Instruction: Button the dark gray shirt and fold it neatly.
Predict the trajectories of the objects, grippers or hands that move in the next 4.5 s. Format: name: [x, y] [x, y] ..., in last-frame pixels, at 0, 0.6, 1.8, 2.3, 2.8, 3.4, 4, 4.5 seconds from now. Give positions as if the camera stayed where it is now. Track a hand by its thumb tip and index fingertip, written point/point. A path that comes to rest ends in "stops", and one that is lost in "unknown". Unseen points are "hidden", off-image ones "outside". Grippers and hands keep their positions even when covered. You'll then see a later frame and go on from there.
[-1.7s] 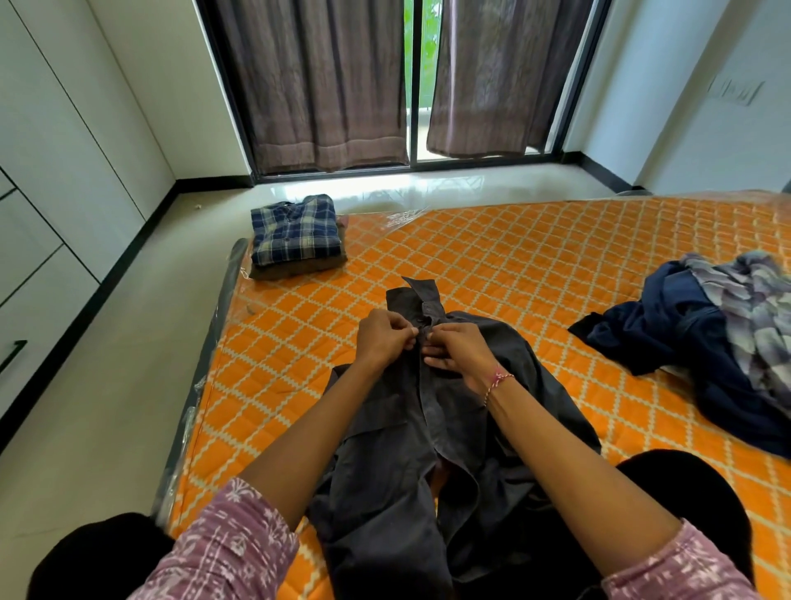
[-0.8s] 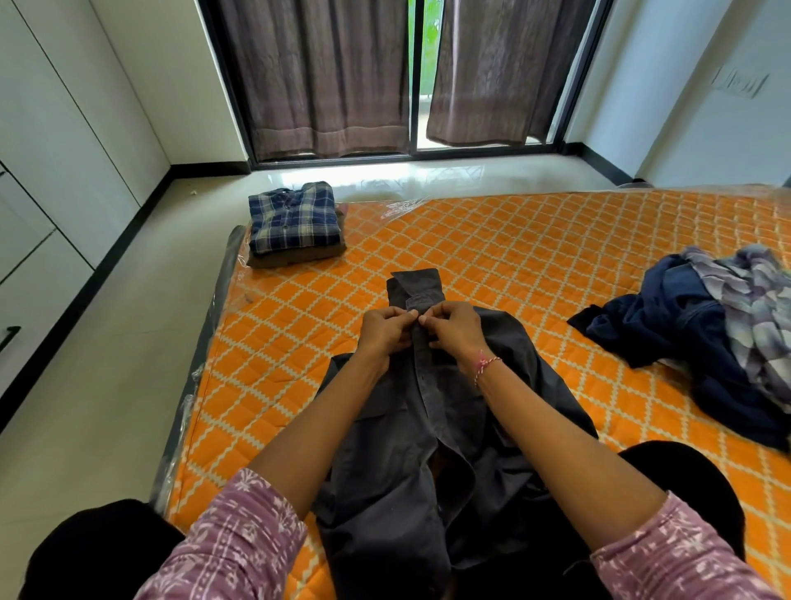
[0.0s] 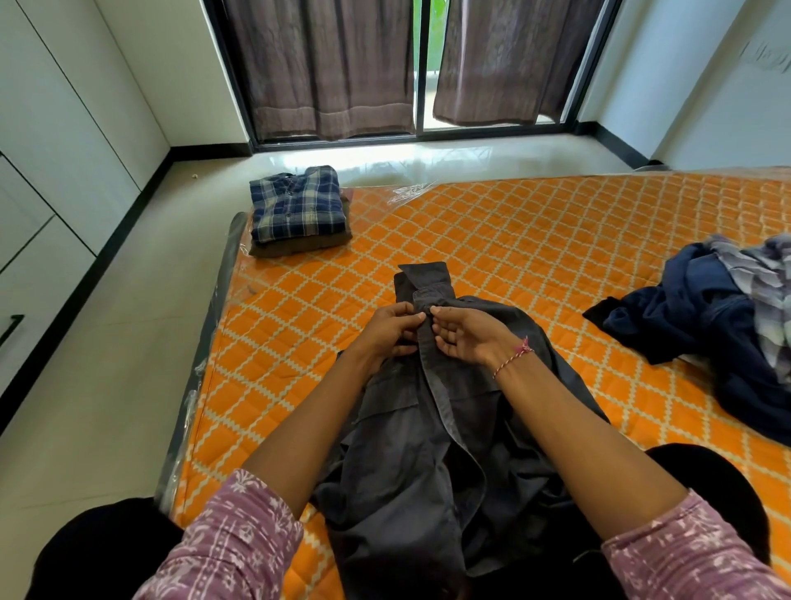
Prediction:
dark gray button-up shirt: [450, 414] [447, 434] [455, 423] stops
left hand: [425, 314]/[419, 319] [407, 378]/[415, 383] [429, 370]/[427, 376] [429, 351]/[426, 360] [425, 340]/[430, 352] [433, 345]/[426, 344] [428, 347]/[422, 345] [427, 349]/[422, 346]
right hand: [430, 311]/[429, 311] [418, 380]/[426, 375] [439, 374]/[441, 380] [443, 358]/[438, 364] [435, 348]/[439, 355] stops

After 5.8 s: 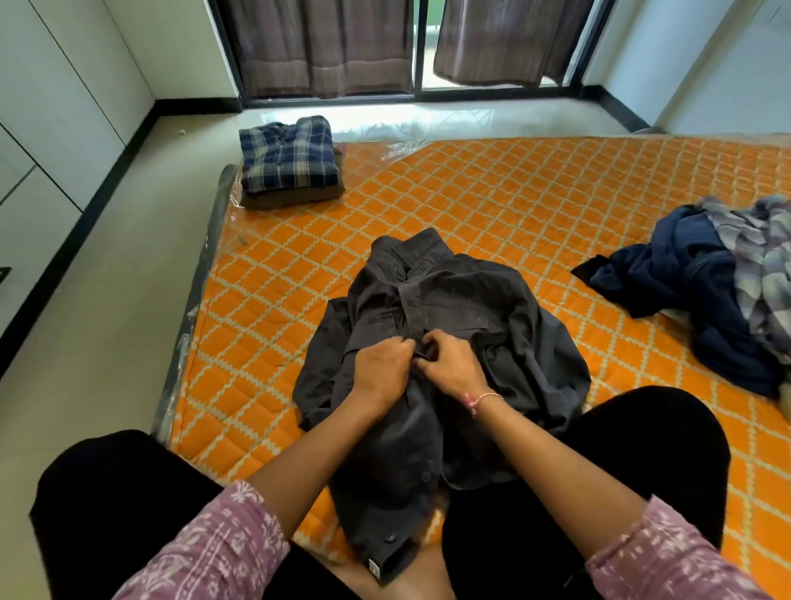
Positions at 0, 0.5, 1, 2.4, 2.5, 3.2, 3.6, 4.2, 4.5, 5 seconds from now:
dark gray button-up shirt: [426, 390] [425, 372] [422, 384] [435, 377] [434, 377] [432, 379] [430, 380] [429, 380] [435, 377] [431, 359]
left hand: [404, 353]/[402, 349] [396, 352]/[395, 357] [410, 359]/[408, 361] [412, 324]/[418, 322] [417, 321]/[419, 323] [414, 339]/[414, 330] [413, 335]/[410, 328] [416, 330]/[411, 340] [416, 319]/[413, 329] [394, 336]/[388, 348]
right hand: [420, 358]/[425, 347] [426, 368]/[431, 377] [423, 367]/[422, 365] [422, 333]/[427, 333] [421, 333]/[425, 334] [416, 340]/[424, 336] [417, 341]/[419, 344] [421, 334]/[422, 341] [419, 324]/[421, 326] [401, 303]/[422, 314]

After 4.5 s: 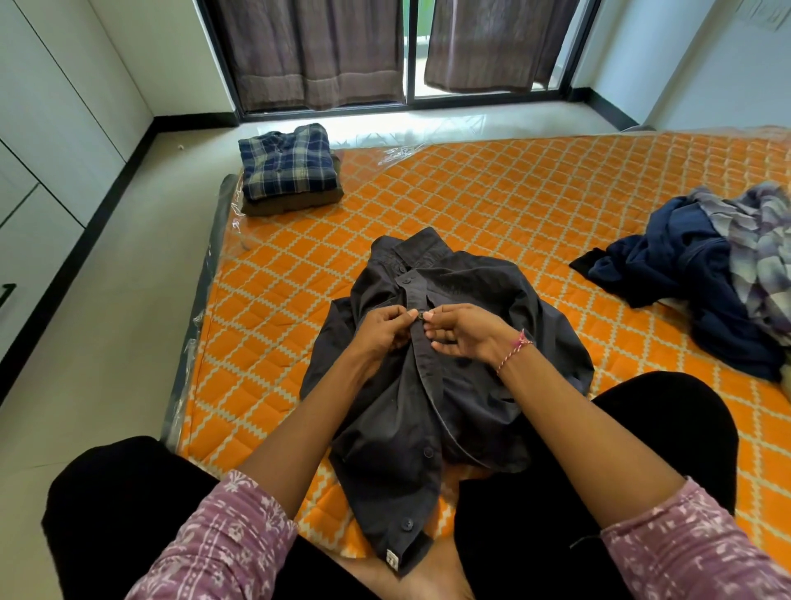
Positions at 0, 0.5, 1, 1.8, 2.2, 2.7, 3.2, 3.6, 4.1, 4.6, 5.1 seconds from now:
dark gray button-up shirt: [440, 369] [435, 352] [440, 341] [443, 332] [446, 332] [447, 335] [446, 326] [447, 321] [447, 312] [442, 310] [447, 314]
left hand: [419, 313]/[417, 322] [398, 331]/[393, 343] [407, 351]/[397, 347] [405, 367]/[408, 368] [404, 354]/[407, 359] [412, 358]/[412, 356] [414, 352]/[411, 348] [417, 350]/[416, 338] [433, 339]/[410, 330] [417, 344]/[421, 349] [428, 336]/[432, 340]
right hand: [423, 317]/[425, 319] [404, 297]/[424, 308] [439, 357]/[438, 364] [423, 357]/[425, 355] [421, 356]/[423, 348] [427, 361]/[427, 350] [432, 356]/[421, 350] [429, 357]/[426, 349] [434, 343]/[435, 341] [432, 347]/[435, 341] [440, 339]/[462, 330]

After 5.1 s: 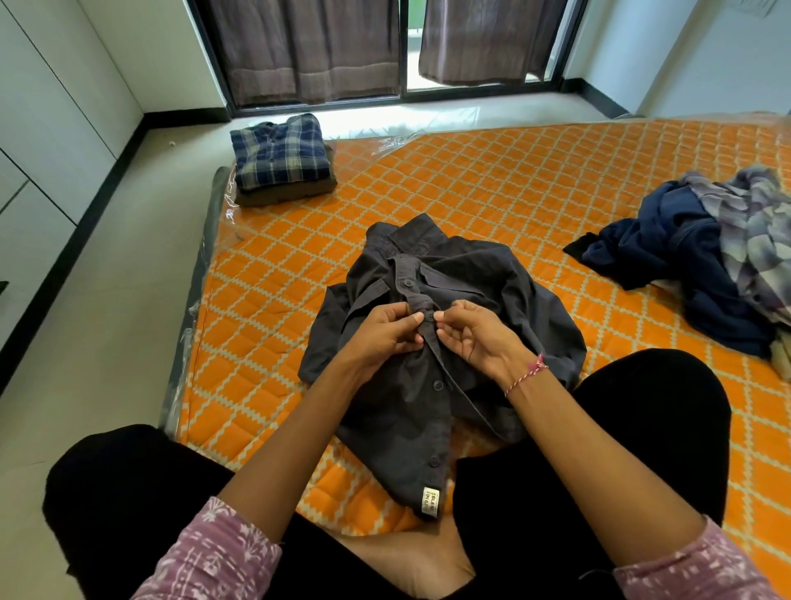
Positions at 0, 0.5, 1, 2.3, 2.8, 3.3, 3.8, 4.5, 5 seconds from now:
dark gray button-up shirt: [442, 294] [431, 336] [442, 322] [444, 322] [444, 317] [442, 312] [441, 283] [443, 312] [443, 312]
left hand: [423, 317]/[428, 321] [422, 357]/[414, 358] [420, 365]/[422, 367] [427, 350]/[431, 350] [424, 342]/[421, 344] [417, 334]/[414, 330] [427, 319]/[412, 315] [429, 351]/[421, 362] [436, 360]/[428, 358]
right hand: [436, 320]/[457, 309] [421, 306]/[435, 301] [437, 359]/[435, 362] [437, 355]/[434, 354] [425, 348]/[427, 349] [428, 335]/[426, 338] [424, 295]/[425, 293] [427, 385]/[437, 345] [472, 351]/[461, 345]

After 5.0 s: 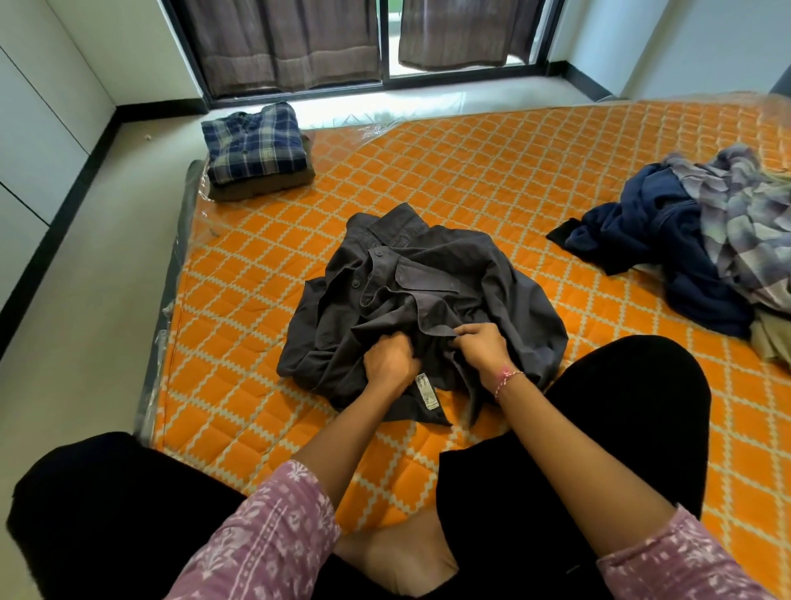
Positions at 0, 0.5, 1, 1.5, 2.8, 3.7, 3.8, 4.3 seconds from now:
left hand: [418, 353]/[409, 352] [406, 337]/[413, 335] [410, 333]/[414, 327] [412, 339]/[414, 332] [410, 319]/[411, 317] [412, 362]/[416, 357] [405, 360]/[411, 354] [401, 355]/[402, 353]
right hand: [454, 343]/[442, 337] [422, 339]/[422, 327] [424, 330]/[420, 317] [431, 335]/[428, 325] [419, 323]/[427, 339] [413, 371]/[418, 364] [410, 369]/[422, 362] [424, 354]/[432, 355]

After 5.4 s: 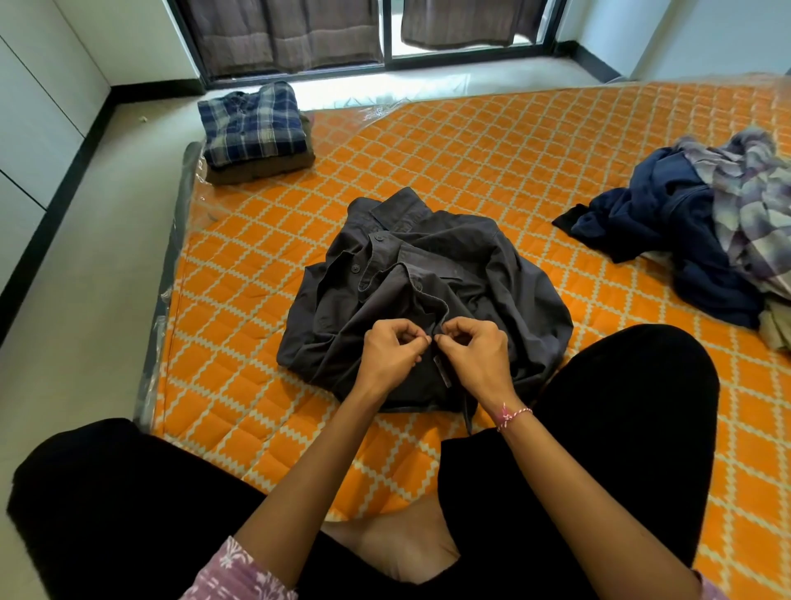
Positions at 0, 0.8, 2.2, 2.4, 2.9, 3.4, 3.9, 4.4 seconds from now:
dark gray button-up shirt: [425, 297] [425, 297] [427, 298] [427, 295] [426, 294] [426, 290] [427, 290] [412, 283]
left hand: [424, 338]/[427, 342] [428, 335]/[432, 335] [426, 329]/[428, 331] [423, 329]/[426, 321] [425, 340]/[420, 341] [425, 334]/[425, 340] [425, 323]/[427, 330] [366, 342]/[365, 336]
right hand: [438, 335]/[437, 341] [442, 334]/[437, 342] [435, 335]/[442, 345] [436, 329]/[434, 332] [432, 332]/[435, 341] [430, 326]/[431, 336] [434, 326]/[435, 332] [425, 263]/[421, 265]

